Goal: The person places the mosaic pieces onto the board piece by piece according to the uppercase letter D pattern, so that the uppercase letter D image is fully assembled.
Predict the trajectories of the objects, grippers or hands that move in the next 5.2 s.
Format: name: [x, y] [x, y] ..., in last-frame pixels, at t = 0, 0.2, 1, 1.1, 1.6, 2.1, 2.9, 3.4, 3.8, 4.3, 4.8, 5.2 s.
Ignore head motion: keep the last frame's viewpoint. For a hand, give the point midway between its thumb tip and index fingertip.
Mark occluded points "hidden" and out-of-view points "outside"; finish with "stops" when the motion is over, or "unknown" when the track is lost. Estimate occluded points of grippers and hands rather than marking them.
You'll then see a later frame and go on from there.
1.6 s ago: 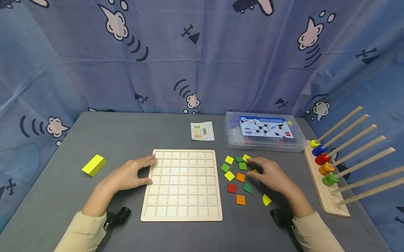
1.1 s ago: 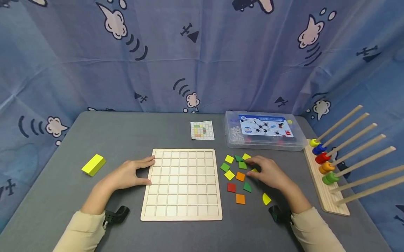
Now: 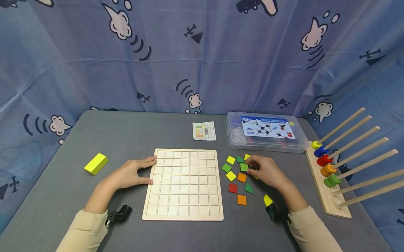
light green square tile: [244, 167] [242, 167] [198, 162] [191, 162] [173, 158] [168, 161] stops
right hand: [252, 167] [251, 167] [206, 162] [200, 162] [181, 158] [176, 160] [177, 162] [180, 158] [200, 157] [227, 161] [234, 164] [234, 165]

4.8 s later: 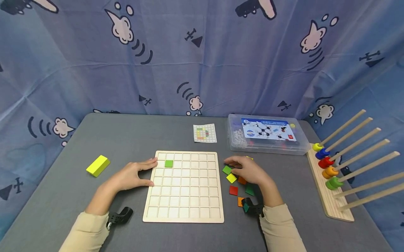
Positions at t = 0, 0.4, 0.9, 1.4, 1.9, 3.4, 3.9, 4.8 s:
light green square tile: [227, 170] [227, 170] [227, 170] [225, 167] [223, 163] [181, 162] [177, 163] [177, 164]
right hand: [234, 166] [234, 167] [234, 168] [234, 167] [230, 164] [189, 161] [186, 163] [185, 164]

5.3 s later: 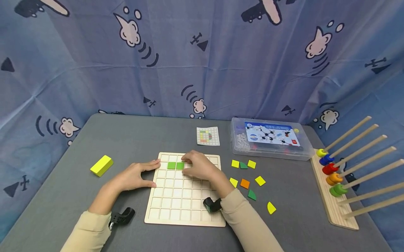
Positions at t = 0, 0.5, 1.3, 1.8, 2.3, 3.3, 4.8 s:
yellow square tile: [252, 165] [252, 165] [252, 165] [252, 165] [252, 164] [244, 161] [191, 164]
right hand: [189, 165] [211, 162] [256, 160] [258, 162] [259, 164] [252, 161] [198, 164]

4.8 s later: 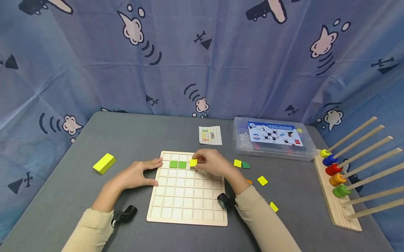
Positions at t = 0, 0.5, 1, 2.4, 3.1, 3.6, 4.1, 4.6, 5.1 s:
dark green quarter-circle tile: [246, 165] [246, 165] [246, 165] [246, 165] [246, 165] [246, 165] [245, 165] [234, 168] [211, 173]
right hand: [200, 163] [197, 165] [198, 166] [244, 160] [250, 163] [250, 164] [251, 164] [240, 166] [218, 171]

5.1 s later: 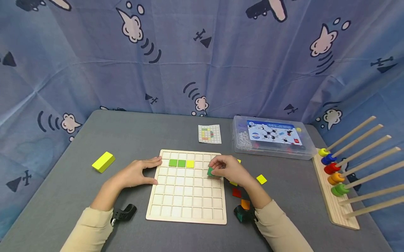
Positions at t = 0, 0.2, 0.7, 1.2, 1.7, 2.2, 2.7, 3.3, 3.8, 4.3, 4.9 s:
dark green quarter-circle tile: [210, 172] [204, 172] [198, 172] stops
red square tile: [237, 193] [237, 193] [237, 193] [237, 193] [237, 193] [237, 193] [237, 193] [237, 193] [237, 193] [236, 192] [229, 189]
right hand: [217, 170] [210, 170] [204, 170] [203, 171] [203, 171] [213, 171] [237, 179] [243, 190] [242, 192] [241, 191] [233, 189]

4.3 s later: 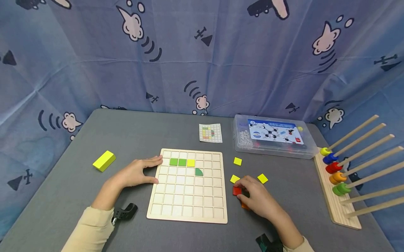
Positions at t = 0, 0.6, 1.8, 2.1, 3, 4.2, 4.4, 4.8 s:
red square tile: [237, 191] [230, 189] [199, 180] stops
right hand: [242, 191] [234, 188] [204, 181] [203, 181] [227, 175] [259, 192] stops

